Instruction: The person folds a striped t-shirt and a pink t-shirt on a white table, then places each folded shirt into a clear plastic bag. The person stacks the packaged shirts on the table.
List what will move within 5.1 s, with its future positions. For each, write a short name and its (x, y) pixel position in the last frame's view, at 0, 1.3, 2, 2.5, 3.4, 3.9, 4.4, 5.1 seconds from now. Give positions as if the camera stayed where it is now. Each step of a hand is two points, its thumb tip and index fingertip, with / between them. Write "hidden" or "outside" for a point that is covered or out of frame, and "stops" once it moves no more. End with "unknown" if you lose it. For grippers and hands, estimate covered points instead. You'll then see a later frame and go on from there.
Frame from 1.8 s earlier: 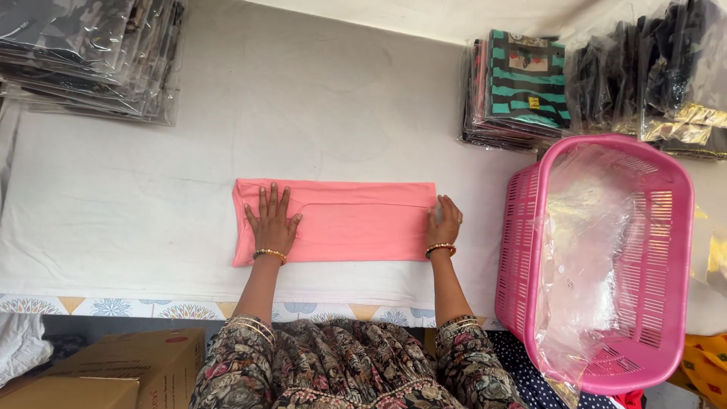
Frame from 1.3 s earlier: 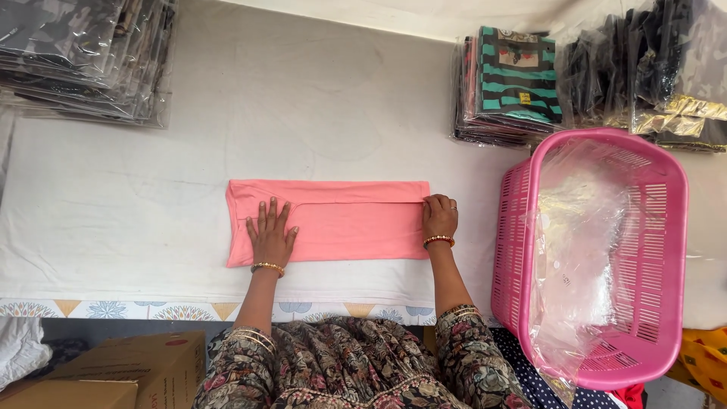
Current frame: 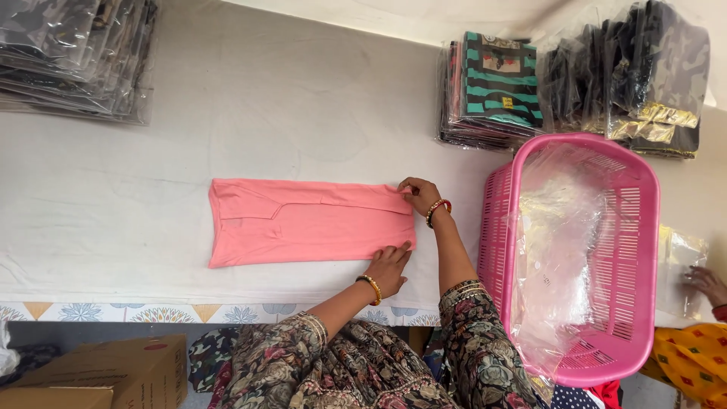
pink t-shirt: (312, 222) (253, 230) (247, 221) (308, 182) (322, 223) stops
left hand: (401, 281)/(406, 250) (229, 267)/(217, 261) (224, 243)/(216, 232) (272, 211)/(291, 188) (277, 181)/(280, 180) (283, 176)/(285, 186) (279, 176)/(283, 185) (272, 176)/(274, 185)
right hand: (404, 197)/(401, 189) (223, 190)/(211, 180) (289, 191)/(286, 182) (374, 209)/(373, 204) (366, 176)/(362, 179) (357, 175)/(361, 183) (360, 169)/(361, 178) (360, 169)/(363, 181)

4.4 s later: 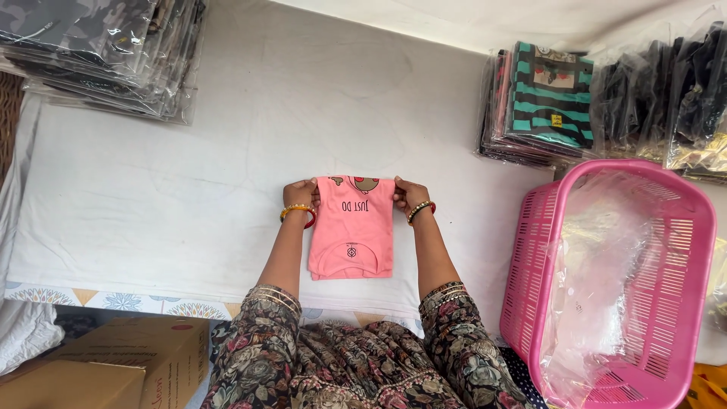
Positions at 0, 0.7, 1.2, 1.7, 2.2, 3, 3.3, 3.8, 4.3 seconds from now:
left hand: (315, 177)/(318, 186) (309, 177)/(310, 186) (303, 175)/(306, 184) (311, 202)/(310, 211) (317, 238)/(306, 245) (317, 237)/(312, 229) (336, 252)/(335, 223) (310, 277)/(314, 267) (308, 275)/(316, 267)
right hand: (396, 176)/(397, 185) (396, 175)/(398, 188) (398, 174)/(397, 185) (389, 201)/(390, 206) (388, 231)/(390, 234) (383, 243)/(396, 229) (360, 257)/(373, 223) (385, 276)/(383, 263) (389, 273)/(383, 265)

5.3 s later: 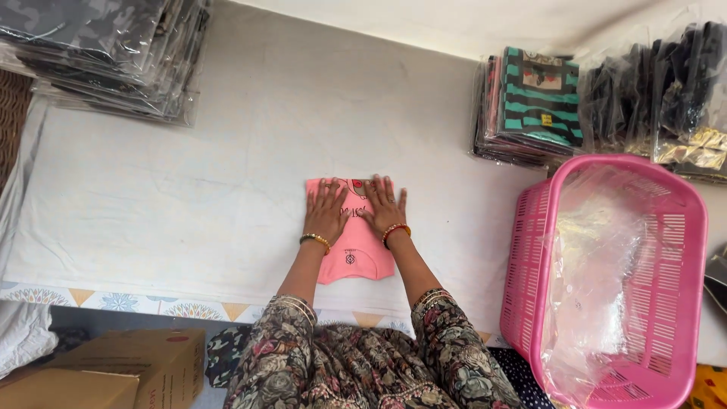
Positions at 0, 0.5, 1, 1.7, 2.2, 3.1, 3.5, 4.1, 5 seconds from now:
clear plastic bag: hidden hidden hidden hidden hidden (598, 263) (599, 267) (523, 217) (319, 200)
left hand: (349, 211)/(347, 185) (345, 210)/(339, 182) (329, 283)/(333, 255) (314, 261)/(310, 233) (316, 268)/(315, 241) (309, 267)/(311, 239) (309, 269)/(311, 241) (317, 220)/(327, 209) (267, 215)/(254, 191)
right hand: (356, 210)/(365, 181) (362, 202)/(379, 173) (383, 276)/(387, 248) (550, 271)/(561, 249) (565, 267)/(564, 260) (550, 277)/(557, 261) (594, 270)/(594, 261) (516, 255)/(505, 263) (387, 238)/(403, 210)

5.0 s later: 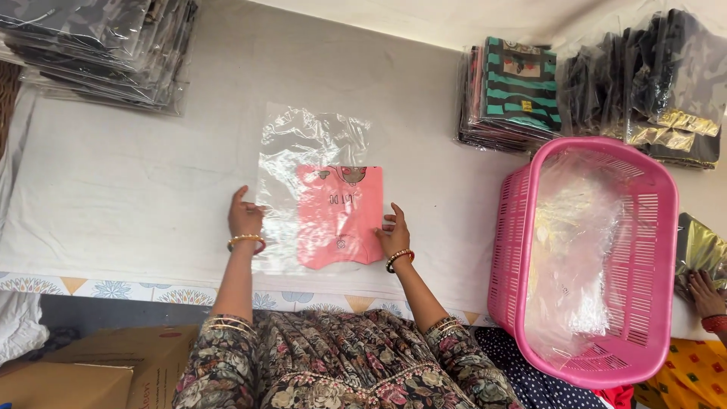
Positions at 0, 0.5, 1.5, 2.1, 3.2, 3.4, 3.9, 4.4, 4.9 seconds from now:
pink t-shirt: (340, 216) (341, 216) (356, 208) (385, 222) (437, 221) (443, 220) (416, 228) (405, 237) (409, 240)
clear plastic bag: (311, 187) (270, 187) (270, 187) (249, 168) (342, 177) (343, 179) (339, 176) (340, 176) (330, 175)
left hand: (260, 212)/(246, 188) (325, 247)/(329, 236) (362, 234)/(352, 205) (286, 232)/(292, 207) (324, 231)/(320, 201) (341, 253)/(350, 231) (343, 245)/(354, 230) (352, 251)/(358, 227) (351, 237)/(369, 232)
right hand: (378, 231)/(392, 203) (366, 225)/(373, 220) (355, 221)/(356, 206) (393, 238)/(393, 218) (437, 238)/(442, 217) (444, 238)/(451, 216) (429, 250)/(432, 224) (422, 261)/(419, 232) (426, 265)/(424, 235)

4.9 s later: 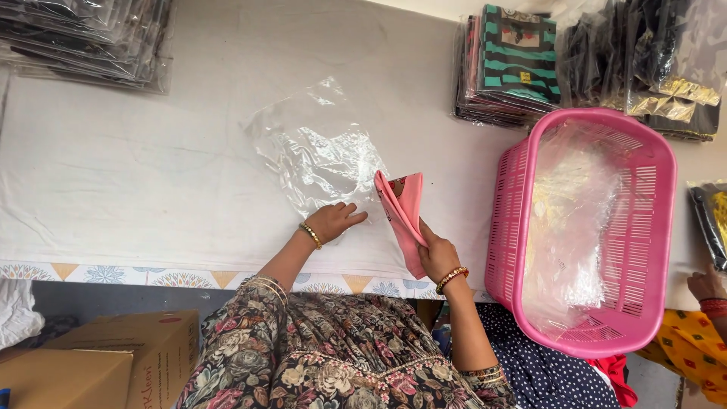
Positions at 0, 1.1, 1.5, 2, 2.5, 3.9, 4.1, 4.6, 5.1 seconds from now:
pink t-shirt: (403, 220) (406, 222) (407, 223) (396, 216) (370, 235) (381, 221) (382, 225) (378, 206) (374, 205)
clear plastic bag: (320, 157) (326, 161) (330, 162) (324, 154) (324, 146) (365, 153) (355, 166) (380, 176) (370, 171)
left hand: (344, 220)/(363, 214) (343, 232)/(371, 235) (345, 232)/(360, 220) (348, 203)/(348, 205) (358, 200)/(358, 199) (382, 238)/(385, 236) (377, 238)/(381, 237) (397, 269)/(404, 259) (368, 263)/(358, 232)
right hand: (421, 246)/(418, 215) (427, 248)/(424, 216) (428, 249)/(425, 217) (420, 252)/(417, 222) (399, 258)/(385, 235) (395, 241)/(401, 217) (396, 245)/(400, 220) (402, 215)/(395, 208) (372, 249)/(385, 215)

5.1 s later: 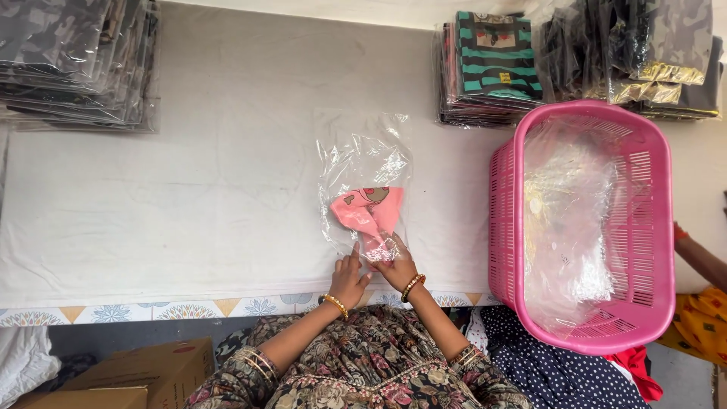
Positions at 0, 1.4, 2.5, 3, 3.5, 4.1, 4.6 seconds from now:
pink t-shirt: (369, 218) (368, 226) (389, 173) (362, 197) (356, 197) (354, 207) (358, 205)
clear plastic bag: (363, 185) (368, 186) (384, 164) (343, 180) stops
left hand: (371, 277)/(358, 247) (341, 254)/(341, 232) (403, 209)/(415, 193) (385, 253)/(403, 235) (365, 254)/(379, 238) (366, 267)/(378, 249) (366, 266)/(379, 253)
right hand: (371, 262)/(382, 227) (381, 259)/(391, 237) (396, 205)/(403, 185) (382, 238)/(386, 225) (376, 242)/(377, 220) (354, 258)/(355, 237) (347, 238)/(345, 222)

